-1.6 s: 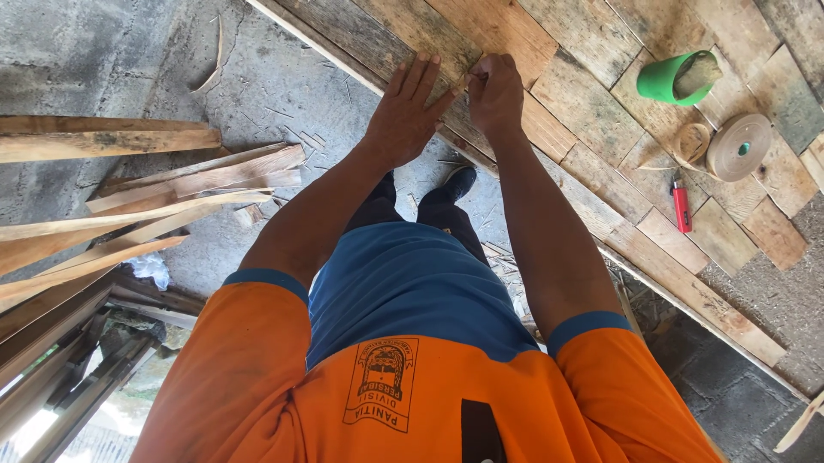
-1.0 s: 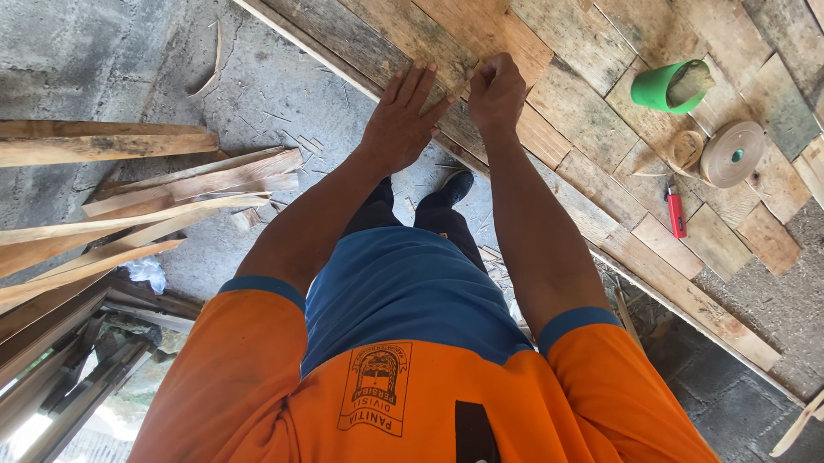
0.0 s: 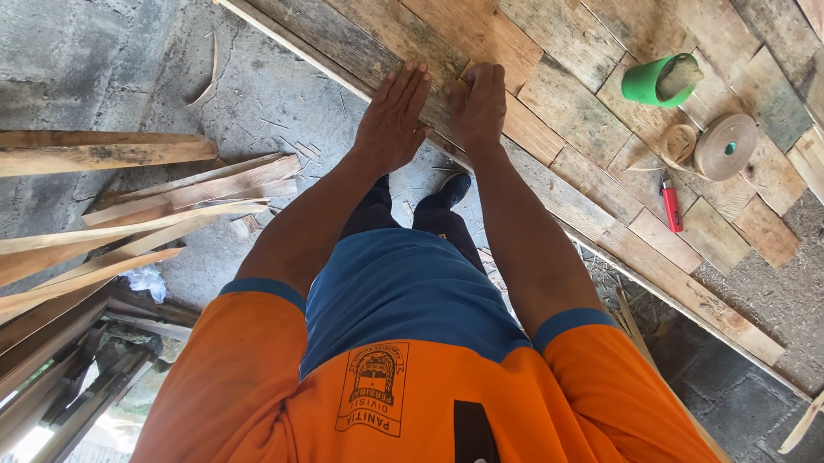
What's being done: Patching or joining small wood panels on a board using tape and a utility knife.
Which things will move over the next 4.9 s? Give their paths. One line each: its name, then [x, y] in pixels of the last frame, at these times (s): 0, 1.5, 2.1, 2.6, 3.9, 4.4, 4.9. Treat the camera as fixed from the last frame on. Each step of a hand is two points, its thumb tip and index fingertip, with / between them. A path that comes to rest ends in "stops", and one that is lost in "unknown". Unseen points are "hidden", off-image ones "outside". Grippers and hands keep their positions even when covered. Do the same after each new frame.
red utility knife: [671, 206] [686, 211] [695, 210] [730, 229] [688, 221] [704, 208] [695, 225]
short strip of brown paper tape: hidden hidden [663, 174] [651, 180] [653, 182] [652, 166] [631, 164]
left hand: [430, 128]/[425, 74] [597, 192]/[595, 189] [639, 179]/[649, 178] [640, 187]/[656, 181] [644, 192]/[677, 170] [640, 197]/[646, 161] [631, 182]/[621, 158]
right hand: [453, 88]/[471, 76] [660, 220]/[684, 205] [671, 217]/[689, 205] [710, 232]/[710, 222] [684, 229]/[684, 222] [699, 215]/[705, 208] [677, 199]/[682, 195]

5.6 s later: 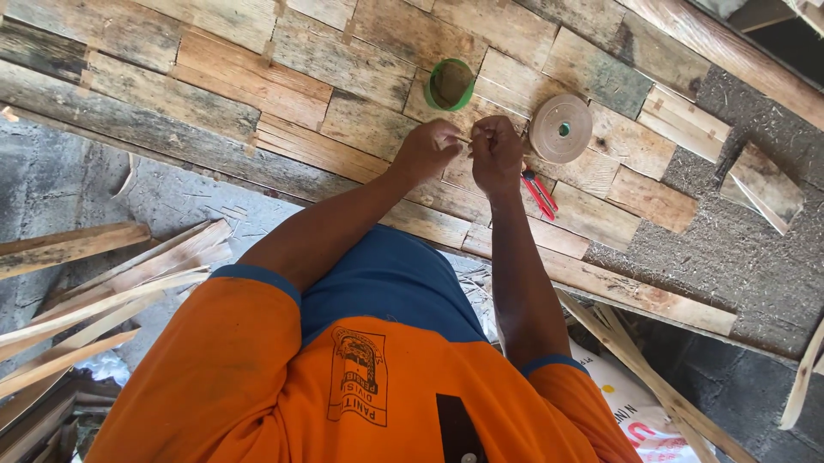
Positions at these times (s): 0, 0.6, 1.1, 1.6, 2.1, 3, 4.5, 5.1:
short strip of brown paper tape: [465, 139] [453, 125] [452, 124] [452, 116] [453, 102] [459, 112] [462, 114] [467, 115]
left hand: [458, 149]/[456, 134] [453, 110]/[453, 113] [451, 115]/[449, 106] [446, 113]/[447, 100] [436, 97]/[433, 67] [454, 100]/[434, 79] [457, 108]/[434, 88] [459, 112]/[457, 99]
right hand: [477, 128]/[477, 127] [462, 116]/[463, 117] [457, 127]/[455, 120] [460, 119]/[463, 111] [464, 103]/[479, 97] [468, 112]/[481, 111] [461, 106]/[487, 117] [478, 113]/[494, 104]

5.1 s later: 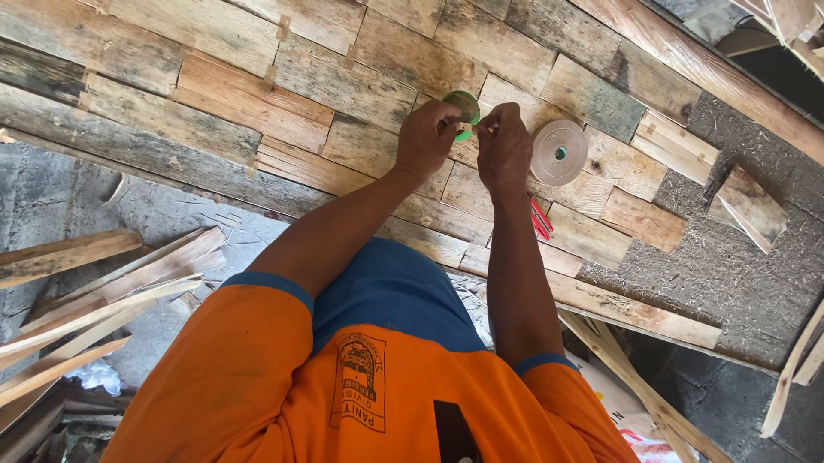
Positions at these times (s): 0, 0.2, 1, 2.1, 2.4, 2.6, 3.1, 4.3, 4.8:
short strip of brown paper tape: [466, 127] [466, 130] [460, 124] hidden hidden [444, 126] [389, 176] [247, 136] [247, 133]
left hand: [458, 125]/[456, 112] [456, 128]/[455, 110] [453, 118]/[444, 100] [454, 123]/[451, 100] [458, 120]/[447, 95] [431, 123]/[425, 104] [383, 182]/[369, 163] [233, 164]/[229, 138] [228, 169]/[233, 140]
right hand: [477, 126]/[493, 117] [476, 128]/[492, 118] [456, 122]/[473, 105] [461, 119]/[472, 112] [465, 119]/[472, 112] [475, 114]/[488, 104] [402, 169]/[403, 171] [255, 127]/[265, 124] [262, 126]/[268, 124]

